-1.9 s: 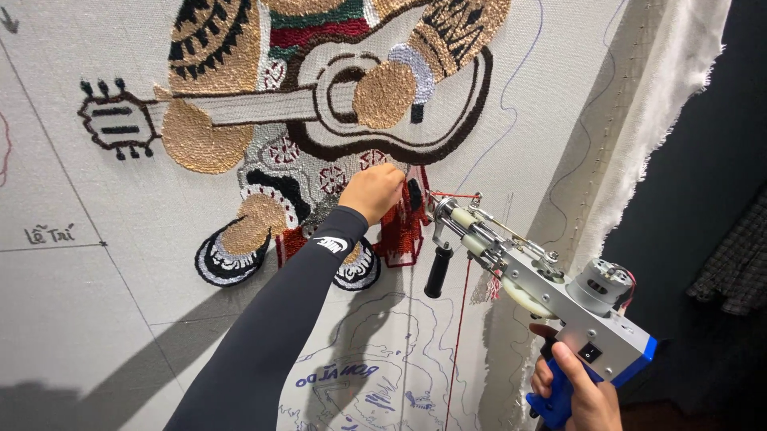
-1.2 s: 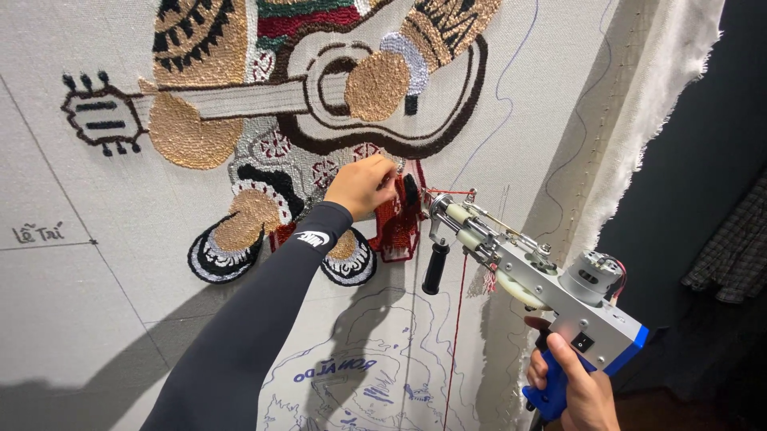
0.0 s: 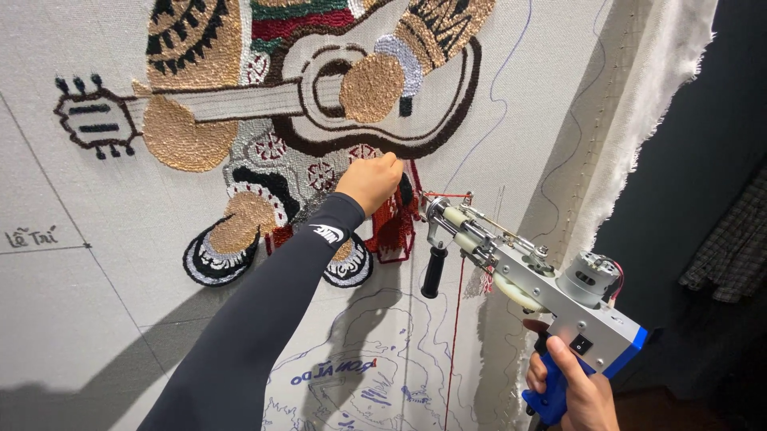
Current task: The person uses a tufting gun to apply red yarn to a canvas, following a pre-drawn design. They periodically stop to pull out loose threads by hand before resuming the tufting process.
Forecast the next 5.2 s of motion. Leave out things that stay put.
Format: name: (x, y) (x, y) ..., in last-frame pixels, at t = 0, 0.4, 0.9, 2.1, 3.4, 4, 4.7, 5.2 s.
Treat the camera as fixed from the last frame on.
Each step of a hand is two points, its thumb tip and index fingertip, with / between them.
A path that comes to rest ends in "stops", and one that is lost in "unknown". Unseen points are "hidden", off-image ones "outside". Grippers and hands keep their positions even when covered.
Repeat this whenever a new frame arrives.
silver and blue tufting gun: (544, 295) (545, 299) (540, 296) (536, 292) (503, 260) (492, 254) (477, 261) (474, 261)
left hand: (393, 176)/(390, 173) (384, 181)/(379, 175) (397, 174)/(388, 176) (407, 242)/(406, 242) (438, 246)/(434, 253) (424, 240)/(415, 248) (417, 240)/(408, 245) (418, 236)/(409, 244)
right hand: (551, 337)/(533, 327) (555, 345)/(554, 319) (550, 343)/(540, 323) (549, 337)/(544, 313) (496, 296)/(491, 302) (471, 297)/(478, 304) (455, 301)/(463, 317) (454, 302)/(466, 329)

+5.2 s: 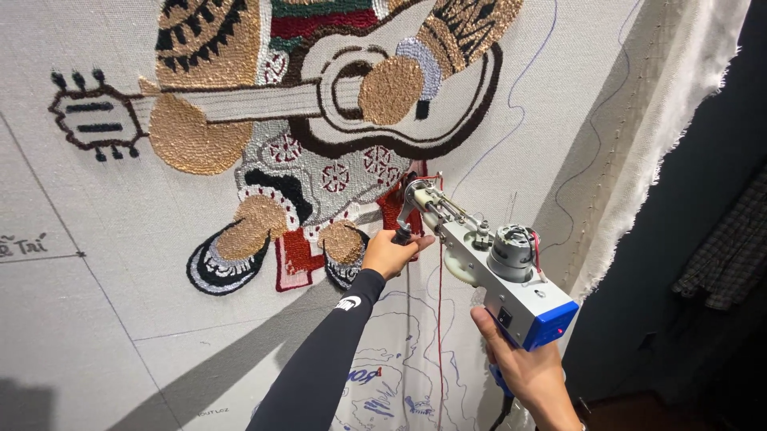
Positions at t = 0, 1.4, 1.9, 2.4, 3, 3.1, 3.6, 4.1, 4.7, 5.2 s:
silver and blue tufting gun: (491, 268) (499, 266) (535, 273) (582, 294) (572, 301) (573, 302) (563, 306) (558, 306) (554, 297) (518, 277)
left hand: (431, 241)/(419, 248) (433, 233)/(419, 244) (456, 248)/(455, 238) (483, 257)/(478, 260) (407, 193)/(404, 191) (399, 191)/(397, 193) (408, 215)/(399, 208) (465, 281)/(458, 264) (463, 281)/(458, 283) (451, 258)/(447, 263)
right hand: (476, 312)/(486, 339) (474, 306)/(484, 331) (527, 323)/(522, 322) (599, 347)/(559, 333) (585, 354)/(551, 339) (586, 355)/(551, 342) (577, 358)/(552, 345) (573, 356)/(557, 337) (564, 342)/(550, 330) (512, 322)/(508, 325)

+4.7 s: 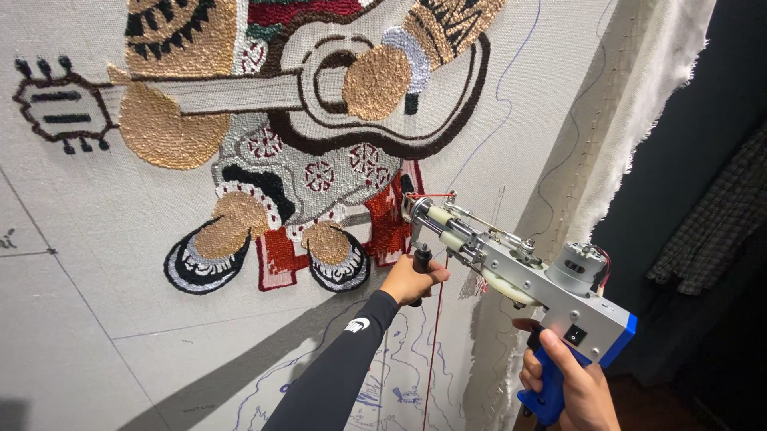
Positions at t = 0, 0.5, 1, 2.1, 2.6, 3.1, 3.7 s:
silver and blue tufting gun: (536, 287) (501, 269) (487, 274) (496, 274) (579, 293) (452, 288) (289, 359)
left hand: (447, 274)/(443, 276) (435, 251)/(431, 257) (420, 244)/(412, 251) (423, 243)/(419, 242) (473, 266)/(482, 273) (375, 313)/(384, 308) (241, 415)/(249, 406)
right hand: (546, 332)/(532, 321) (495, 314)/(491, 317) (465, 318)/(475, 325) (479, 319)/(485, 327) (601, 348)/(566, 335) (534, 300)/(503, 289) (403, 271)/(410, 223)

